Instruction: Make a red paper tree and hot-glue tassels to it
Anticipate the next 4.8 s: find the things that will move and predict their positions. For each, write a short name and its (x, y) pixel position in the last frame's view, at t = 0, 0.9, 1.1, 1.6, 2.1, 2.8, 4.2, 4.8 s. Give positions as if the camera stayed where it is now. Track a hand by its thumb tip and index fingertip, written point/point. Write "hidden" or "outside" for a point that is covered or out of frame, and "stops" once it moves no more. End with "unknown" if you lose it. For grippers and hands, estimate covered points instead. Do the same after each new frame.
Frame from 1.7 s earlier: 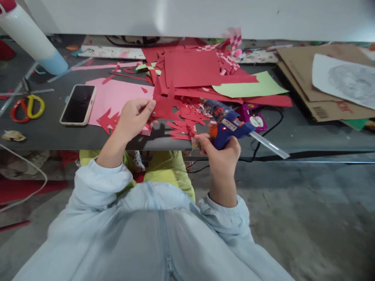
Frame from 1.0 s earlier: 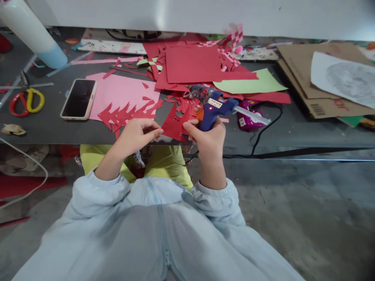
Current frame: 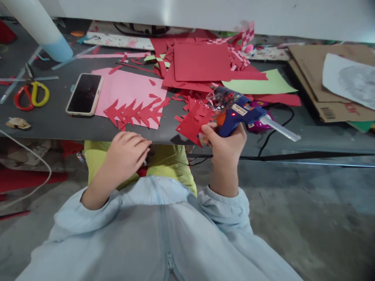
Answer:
blue hot glue gun: (237, 112) (230, 116) (229, 116) (233, 120) (242, 120) (244, 120) (229, 121) (230, 122)
spiky red paper tree: (134, 114) (134, 114) (133, 116) (136, 110) (131, 65) (137, 113) (141, 116) (141, 116)
red paper tree base cutout: (194, 123) (188, 126) (187, 127) (190, 129) (195, 129) (196, 130) (189, 135) (189, 135)
left hand: (147, 150)/(150, 145) (106, 114)/(105, 109) (118, 119)/(111, 112) (117, 104)/(113, 102) (115, 58)/(106, 47) (128, 98)/(124, 91) (153, 144)/(154, 156) (156, 152)/(154, 154)
right hand: (202, 125)/(216, 120) (196, 127)/(209, 125) (196, 128)/(208, 126) (200, 131)/(212, 127) (206, 132)/(218, 126) (207, 130)/(220, 125) (197, 134)/(208, 129) (197, 134)/(209, 129)

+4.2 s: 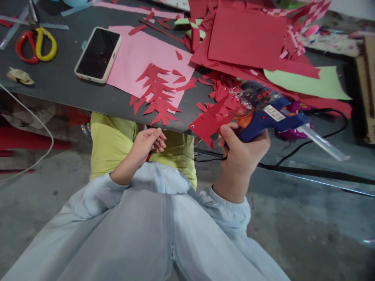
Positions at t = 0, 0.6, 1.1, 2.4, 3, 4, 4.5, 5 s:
blue hot glue gun: (270, 116) (271, 116) (269, 116) (266, 114) (262, 112) (255, 108) (254, 103) (284, 111)
spiky red paper tree: (157, 93) (157, 93) (157, 93) (157, 93) (154, 93) (149, 93) (145, 91) (198, 49)
red paper tree base cutout: (210, 124) (210, 125) (210, 125) (208, 122) (206, 120) (203, 117) (202, 114) (219, 115)
left hand: (166, 127)/(164, 140) (167, 136)/(163, 139) (168, 135)/(162, 140) (155, 148)/(151, 152) (143, 73)/(153, 59) (134, 60)/(139, 47) (125, 61)/(121, 38) (198, 11)/outside
right hand: (222, 125)/(236, 122) (222, 125)/(237, 122) (221, 125)/(236, 123) (219, 124)/(233, 123) (218, 122)/(231, 121) (214, 117)/(227, 116) (213, 115)/(227, 116) (232, 118)/(248, 114)

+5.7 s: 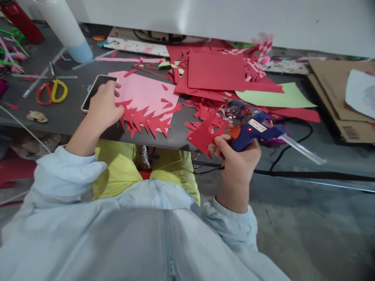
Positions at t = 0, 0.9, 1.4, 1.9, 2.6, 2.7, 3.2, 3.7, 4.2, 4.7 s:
blue hot glue gun: (254, 128) (213, 121) (205, 125) (193, 130) (191, 128) (192, 128) (193, 128) (195, 127) (209, 121) (209, 112)
red paper tree base cutout: (204, 135) (176, 139) (162, 149) (161, 146) (160, 145) (160, 145) (161, 144) (161, 145) (163, 144) (170, 133)
left hand: (127, 106)/(123, 88) (163, 142)/(162, 142) (148, 149)/(151, 151) (147, 146)/(151, 149) (147, 146)/(151, 149) (147, 146)/(151, 149) (147, 146)/(150, 148) (147, 146)/(150, 148) (150, 146)/(151, 147) (154, 136)/(155, 134)
right hand: (214, 137)/(229, 133) (185, 134)/(194, 128) (191, 135)/(194, 147) (181, 138)/(189, 158) (178, 138)/(188, 158) (178, 138)/(188, 158) (180, 137)/(190, 158) (183, 137)/(191, 157) (185, 138)/(194, 142) (179, 130)/(189, 127)

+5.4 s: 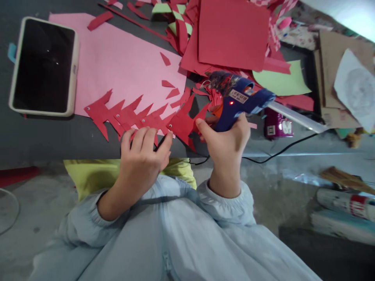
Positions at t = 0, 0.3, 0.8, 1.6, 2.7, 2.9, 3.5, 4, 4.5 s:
blue hot glue gun: (238, 99) (234, 101) (227, 105) (224, 108) (250, 109) (248, 111) (249, 116) (272, 125) (286, 146)
left hand: (164, 151)/(171, 134) (169, 149)/(172, 129) (171, 149)/(173, 131) (172, 148)/(175, 127) (176, 146)/(172, 126) (177, 145)/(171, 122) (179, 143)/(175, 118) (177, 141)/(177, 116) (182, 142)/(173, 115)
right hand: (197, 120)/(212, 113) (197, 122)/(210, 116) (194, 126)/(208, 123) (192, 129)/(206, 124) (209, 126)/(219, 126) (207, 127)/(217, 126) (210, 129)/(212, 126) (234, 135)/(235, 128) (267, 156)/(272, 147)

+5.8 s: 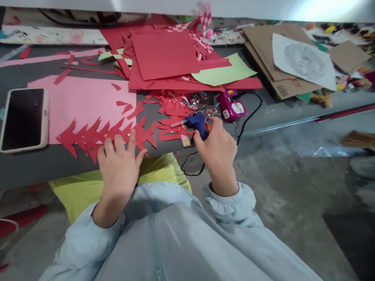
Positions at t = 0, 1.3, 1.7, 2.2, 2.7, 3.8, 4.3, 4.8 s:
spiky red paper tree: (94, 138) (94, 138) (94, 138) (94, 138) (94, 138) (94, 138) (99, 143) (93, 126)
red paper tree base cutout: (143, 136) (143, 136) (143, 136) (143, 136) (143, 136) (143, 136) (138, 140) (135, 137)
left hand: (141, 150)/(132, 132) (143, 157)/(131, 141) (142, 153)/(130, 137) (140, 153)/(130, 137) (139, 153)/(131, 137) (69, 148)/(67, 134) (75, 147)/(67, 139) (41, 115)/(53, 113)
right hand: (198, 133)/(208, 121) (144, 138)/(135, 136) (145, 138)/(135, 137) (146, 141)/(136, 136) (149, 148)/(138, 141) (143, 152)/(140, 146) (149, 150)/(146, 145) (146, 131)/(141, 110)

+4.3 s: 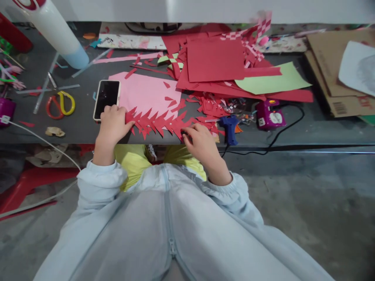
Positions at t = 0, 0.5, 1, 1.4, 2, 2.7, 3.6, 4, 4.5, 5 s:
spiky red paper tree: (148, 123) (150, 109) (161, 75) (188, 79) (164, 79) (155, 86) (153, 82) (152, 83) (151, 81) (149, 78)
red paper tree base cutout: (177, 126) (178, 122) (179, 109) (189, 106) (173, 118) (160, 120) (159, 113) stops
left hand: (132, 122)/(127, 116) (133, 96)/(133, 95) (161, 45)/(161, 40) (200, 63)/(201, 57) (163, 41)/(167, 32) (144, 56)/(150, 40) (135, 58)/(147, 42) (133, 57)/(143, 42) (133, 55)/(140, 41) (133, 55)/(138, 39)
right hand: (185, 135)/(181, 131) (185, 120)/(184, 102) (181, 112)/(181, 108) (186, 122)/(185, 101) (173, 121)/(175, 118) (161, 113)/(166, 116) (163, 113)/(166, 109) (164, 113)/(165, 108) (163, 112)/(162, 107) (163, 114)/(161, 105)

